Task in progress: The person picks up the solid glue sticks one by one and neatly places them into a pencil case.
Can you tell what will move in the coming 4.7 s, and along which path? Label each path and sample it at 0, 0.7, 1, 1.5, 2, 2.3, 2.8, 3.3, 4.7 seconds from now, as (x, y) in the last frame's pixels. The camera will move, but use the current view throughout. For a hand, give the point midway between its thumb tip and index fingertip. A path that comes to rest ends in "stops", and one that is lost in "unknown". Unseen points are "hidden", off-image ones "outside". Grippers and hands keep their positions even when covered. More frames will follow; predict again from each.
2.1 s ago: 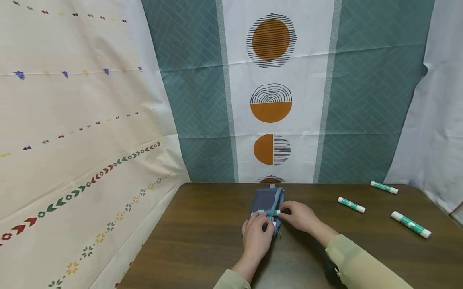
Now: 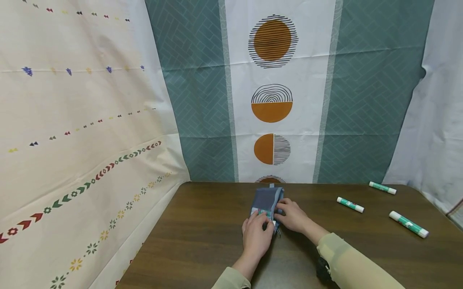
right hand: (271, 214) (273, 214) (274, 211) (288, 204) (299, 202) (307, 200) (323, 198) (341, 199) (359, 210)

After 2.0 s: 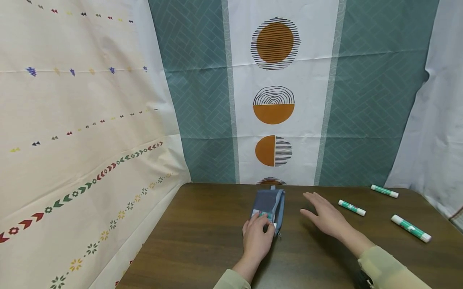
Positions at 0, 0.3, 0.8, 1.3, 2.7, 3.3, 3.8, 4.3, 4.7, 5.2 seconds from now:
right hand: (301, 204) (309, 202) (324, 201) (342, 202) (360, 213) (361, 214) (361, 214) (362, 214) (361, 214) (356, 213)

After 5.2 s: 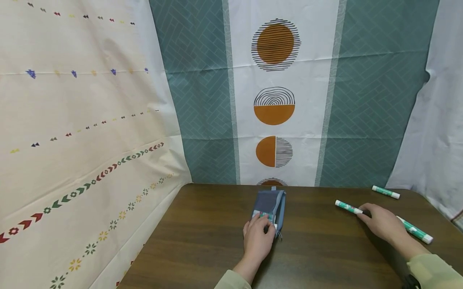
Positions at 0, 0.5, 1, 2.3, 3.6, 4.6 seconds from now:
small green and white glue stick: (349, 208) (341, 205) (331, 204) (305, 205) (284, 209) (273, 208)
right hand: (357, 213) (349, 210) (339, 210) (312, 212) (291, 213) (280, 211)

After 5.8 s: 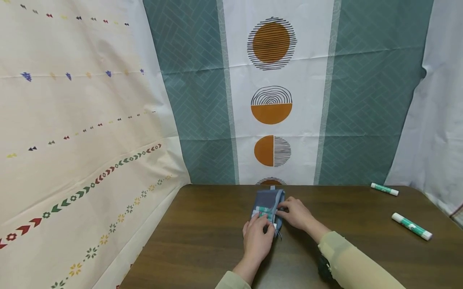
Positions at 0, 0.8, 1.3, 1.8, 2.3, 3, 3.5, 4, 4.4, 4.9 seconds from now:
right hand: (275, 212) (274, 213) (275, 213) (278, 211) (286, 208) (301, 206) (318, 205) (336, 204) (352, 202) (374, 206)

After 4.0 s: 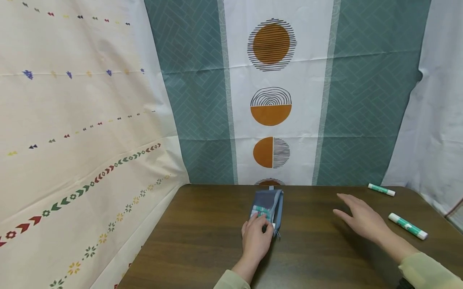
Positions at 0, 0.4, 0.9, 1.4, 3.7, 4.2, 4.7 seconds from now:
right hand: (334, 204) (350, 202) (371, 206) (395, 210) unknown

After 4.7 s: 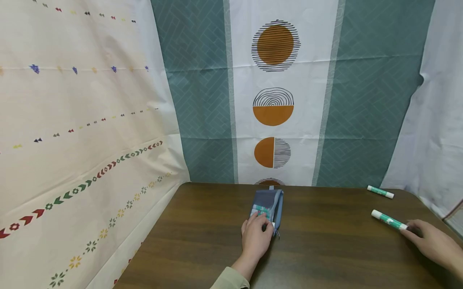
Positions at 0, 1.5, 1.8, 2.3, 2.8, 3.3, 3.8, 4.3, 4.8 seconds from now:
large green and white glue stick: hidden (312, 201) (306, 203) (294, 204) (285, 204) (279, 204) (273, 203) (270, 203) (267, 204)

